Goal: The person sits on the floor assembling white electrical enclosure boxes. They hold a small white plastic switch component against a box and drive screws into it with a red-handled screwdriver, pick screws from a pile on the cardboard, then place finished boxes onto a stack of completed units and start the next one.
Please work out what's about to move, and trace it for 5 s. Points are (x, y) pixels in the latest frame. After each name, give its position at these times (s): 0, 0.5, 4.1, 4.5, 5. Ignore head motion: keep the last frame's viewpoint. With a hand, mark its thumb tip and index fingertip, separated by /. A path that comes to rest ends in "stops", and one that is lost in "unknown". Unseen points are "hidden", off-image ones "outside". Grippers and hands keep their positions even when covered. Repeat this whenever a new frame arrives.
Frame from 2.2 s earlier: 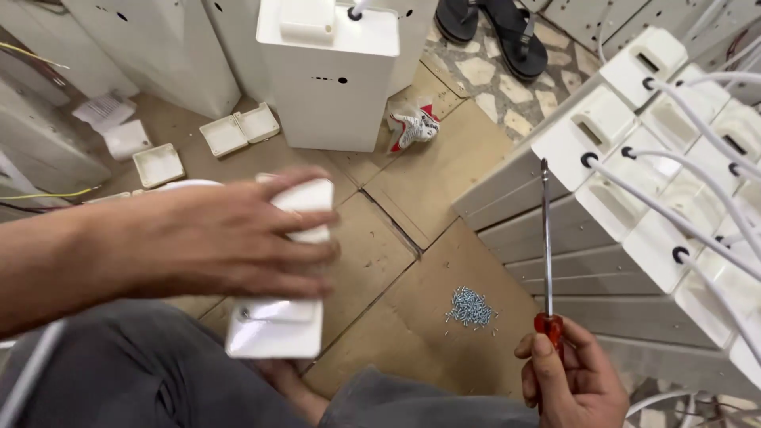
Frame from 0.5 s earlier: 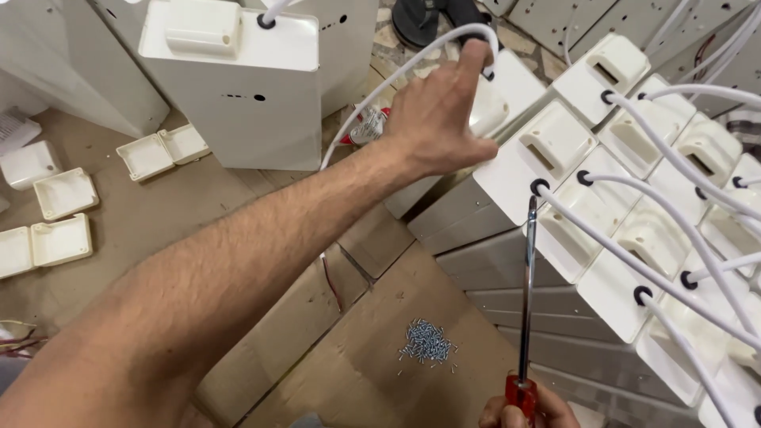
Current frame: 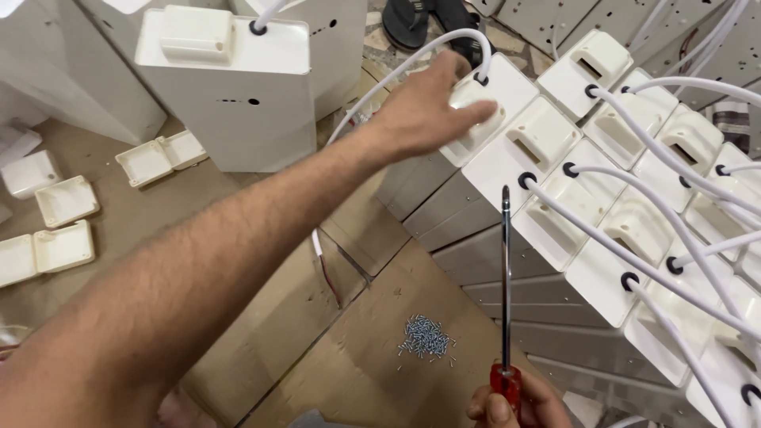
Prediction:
red-handled screwdriver: hidden (502, 327) outside (581, 413) (523, 378)
white enclosure box with cable: hidden hidden (89, 318) (349, 345) (384, 395)
left hand: (484, 112)/(457, 55) (315, 222)/(302, 217) outside (357, 420)/(296, 294) outside

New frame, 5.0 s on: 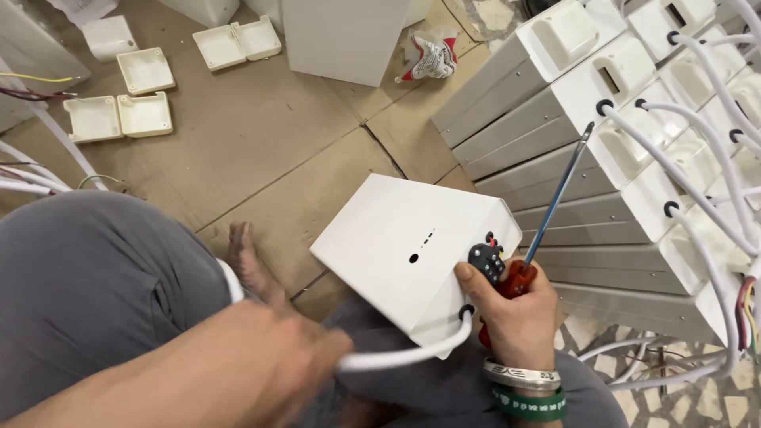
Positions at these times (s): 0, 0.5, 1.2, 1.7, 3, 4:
red-handled screwdriver: (537, 238) (544, 238) (586, 261) (510, 278) (441, 186) (441, 186)
white enclosure box with cable: (410, 259) (410, 247) (429, 279) (368, 294) (361, 316) (361, 316)
small white plastic cover: (144, 115) (144, 115) (144, 115) (144, 115) (144, 115) (482, 200)
left hand: (303, 382)/(303, 365) outside (384, 357)/(404, 279) (375, 370)/(446, 301) (255, 154)/(260, 135) (478, 254)/(512, 166)
right hand: (464, 267)/(490, 273) (472, 272)/(506, 285) (489, 300)/(524, 294) (463, 354)/(488, 341) (454, 267)/(455, 245) (446, 254)/(513, 140)

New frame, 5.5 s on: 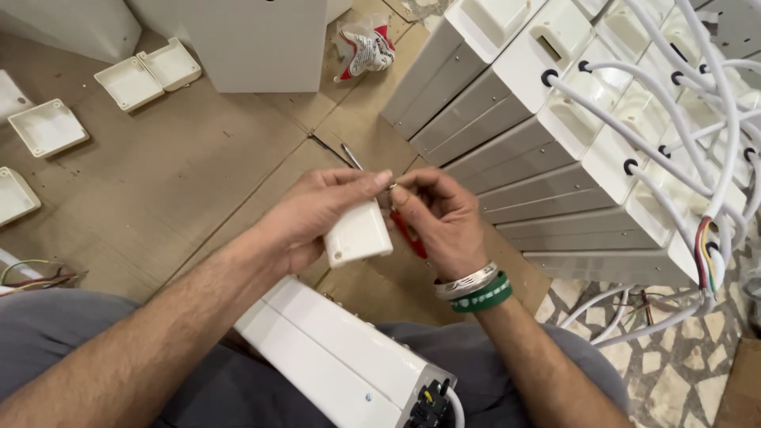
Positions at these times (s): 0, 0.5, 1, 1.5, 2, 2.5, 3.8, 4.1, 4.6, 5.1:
red-handled screwdriver: (390, 204) (390, 204) (388, 198) (393, 183) (392, 184) (384, 182) (653, 279) (657, 340) (613, 337) (588, 331)
white enclosure box with cable: (345, 363) (345, 363) (345, 363) (345, 363) (345, 363) (345, 363) (345, 363) (345, 363) (340, 338) (341, 338)
small white plastic cover: (358, 232) (355, 225) (321, 180) (298, 172) (298, 170) (295, 168) (518, 354) (526, 391) (486, 386) (487, 402)
small silver screw: (391, 187) (382, 193) (341, 158) (305, 126) (301, 126) (289, 124) hidden outside (735, 203) (664, 198)
left hand: (382, 174)/(391, 192) (375, 173)/(383, 181) (324, 117)/(328, 136) (286, 115)/(295, 130) (282, 111)/(292, 130) (282, 112)/(287, 129) (533, 292)/(519, 258) outside/(462, 305) outside/(461, 320) outside/(488, 351)
right hand: (400, 195)/(399, 187) (397, 195)/(402, 175) (401, 221)/(408, 212) (425, 212)/(424, 198) (422, 212)/(423, 194) (410, 212)/(416, 186) (485, 374)/(552, 364) (507, 421)/(559, 391) (479, 425)/(533, 397) outside/(518, 404)

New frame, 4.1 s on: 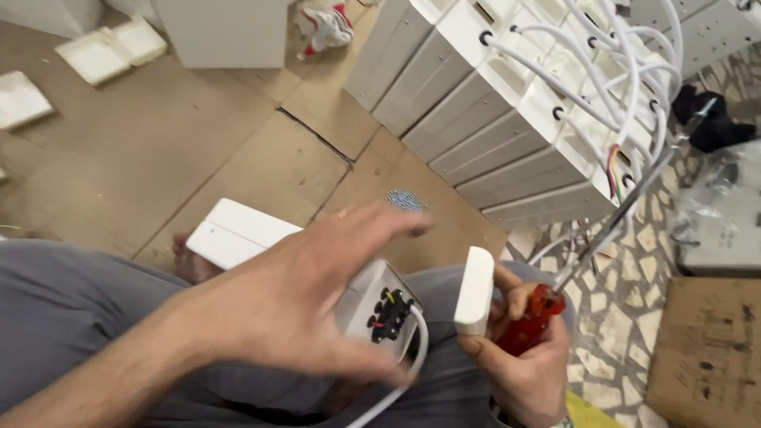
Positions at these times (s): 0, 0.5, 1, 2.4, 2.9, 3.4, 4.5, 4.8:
red-handled screwdriver: (589, 253) (554, 257) (534, 255) hidden hidden (611, 325) (620, 316) (606, 318)
white enclosure box with cable: (303, 271) (313, 270) (314, 269) (309, 262) (307, 256) (306, 256) (299, 259) (299, 259)
small white plastic cover: (474, 291) (446, 299) (445, 309) (423, 289) (415, 287) (408, 290) (400, 289) (397, 289)
small silver screw: (709, 105) (642, 125) (590, 129) hidden hidden (454, 287) (459, 285) (452, 283)
left hand: (395, 355)/(415, 212) (394, 347)/(420, 240) (416, 348)/(444, 266) (408, 321)/(434, 251) (404, 318)/(436, 222) (399, 313)/(431, 219) (399, 312)/(419, 214) (399, 314)/(419, 214)
right hand: (467, 338)/(511, 308) (442, 344)/(488, 315) (438, 361)/(476, 323) unknown

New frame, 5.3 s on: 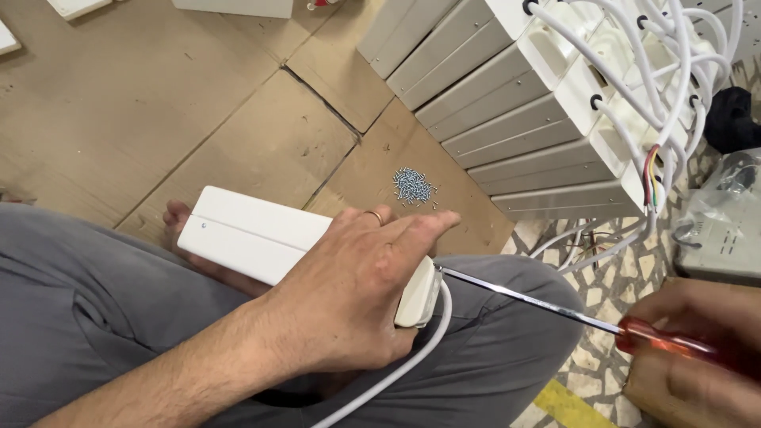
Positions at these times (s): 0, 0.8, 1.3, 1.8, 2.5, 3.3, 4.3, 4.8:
red-handled screwdriver: (594, 321) (594, 317) (602, 316) (605, 307) (609, 316) (599, 320) (560, 132) (560, 140)
white enclosure box with cable: (306, 252) (311, 256) (307, 258) (308, 258) (308, 257) (308, 254) (326, 275) (326, 275)
left hand: (412, 319)/(451, 213) (420, 321)/(452, 217) (416, 324)/(453, 221) (416, 327)/(449, 222) (412, 324)/(441, 220) (423, 330)/(451, 221) (408, 165)/(405, 161) (396, 159)/(396, 159)
right hand: (647, 337)/(640, 327) (648, 362)/(650, 310) (658, 362)/(658, 304) (656, 341)/(656, 302) (653, 359)/(667, 305) (633, 368)/(631, 310) (552, 179)/(556, 176) (547, 188)/(557, 182)

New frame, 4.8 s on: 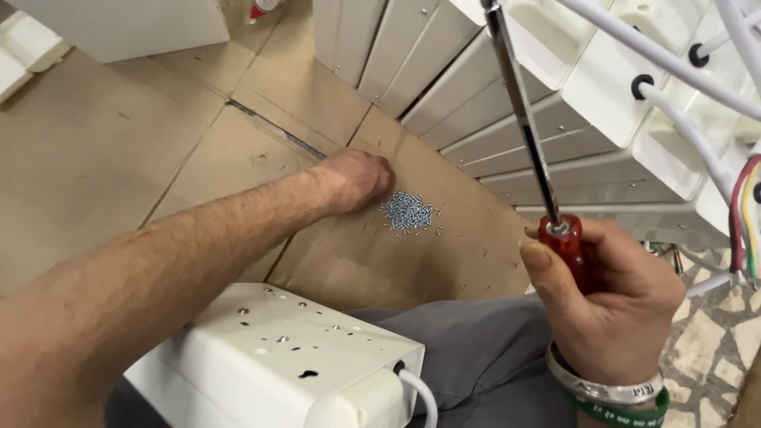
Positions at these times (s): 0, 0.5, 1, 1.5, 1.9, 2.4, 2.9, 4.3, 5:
red-handled screwdriver: (541, 172) (481, 279) (518, 345) (525, 375) (550, 348) (671, 375) outside (645, 387) (654, 380)
white enclosure box with cable: (279, 366) (279, 366) (279, 366) (279, 366) (279, 366) (276, 334) (294, 319) (277, 320) (278, 323)
small white plastic cover: (360, 403) (360, 403) (360, 403) (360, 403) (360, 403) (400, 374) (428, 331) (419, 344) (423, 336)
small silver screw: hidden (318, 224) (276, 330) (304, 308) (394, 228) (506, 228) (468, 339) (443, 342) (457, 334)
left hand: (373, 187)/(375, 186) (303, 236)/(313, 208) (233, 339)/(279, 304) (254, 349)/(287, 316) outside/(320, 331) outside/(413, 335) (431, 416)/(442, 295) outside/(401, 314) (391, 411)/(410, 299)
right hand: (529, 243)/(545, 230) (525, 337)/(533, 285) (570, 404)/(577, 352) outside/(584, 387) (617, 427)/(604, 395) outside/(734, 419) outside outside/(702, 372) (700, 426)/(695, 370)

